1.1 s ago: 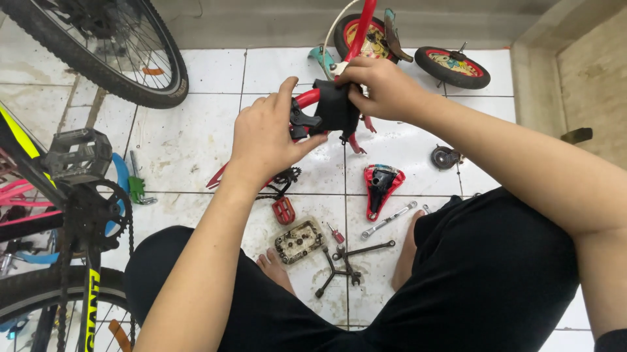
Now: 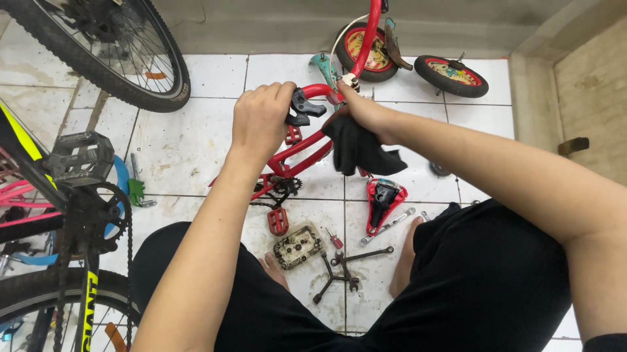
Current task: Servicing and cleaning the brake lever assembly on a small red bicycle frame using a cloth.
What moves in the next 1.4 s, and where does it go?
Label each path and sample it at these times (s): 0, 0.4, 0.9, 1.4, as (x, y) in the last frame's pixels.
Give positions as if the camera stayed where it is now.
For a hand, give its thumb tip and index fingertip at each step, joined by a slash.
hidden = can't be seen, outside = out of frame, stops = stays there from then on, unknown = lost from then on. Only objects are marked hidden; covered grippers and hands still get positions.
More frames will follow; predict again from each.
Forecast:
small red bicycle frame with handlebar: (323, 93) (315, 98) (320, 93) (347, 99)
black cloth: (359, 148) (318, 147) (324, 140) (357, 144)
left hand: (278, 108)/(290, 90) (280, 110)/(294, 97) (284, 104)/(298, 94) (326, 119)/(333, 100)
right hand: (337, 82)/(323, 125) (304, 76)/(301, 114) (314, 82)/(308, 102) (342, 87)/(338, 98)

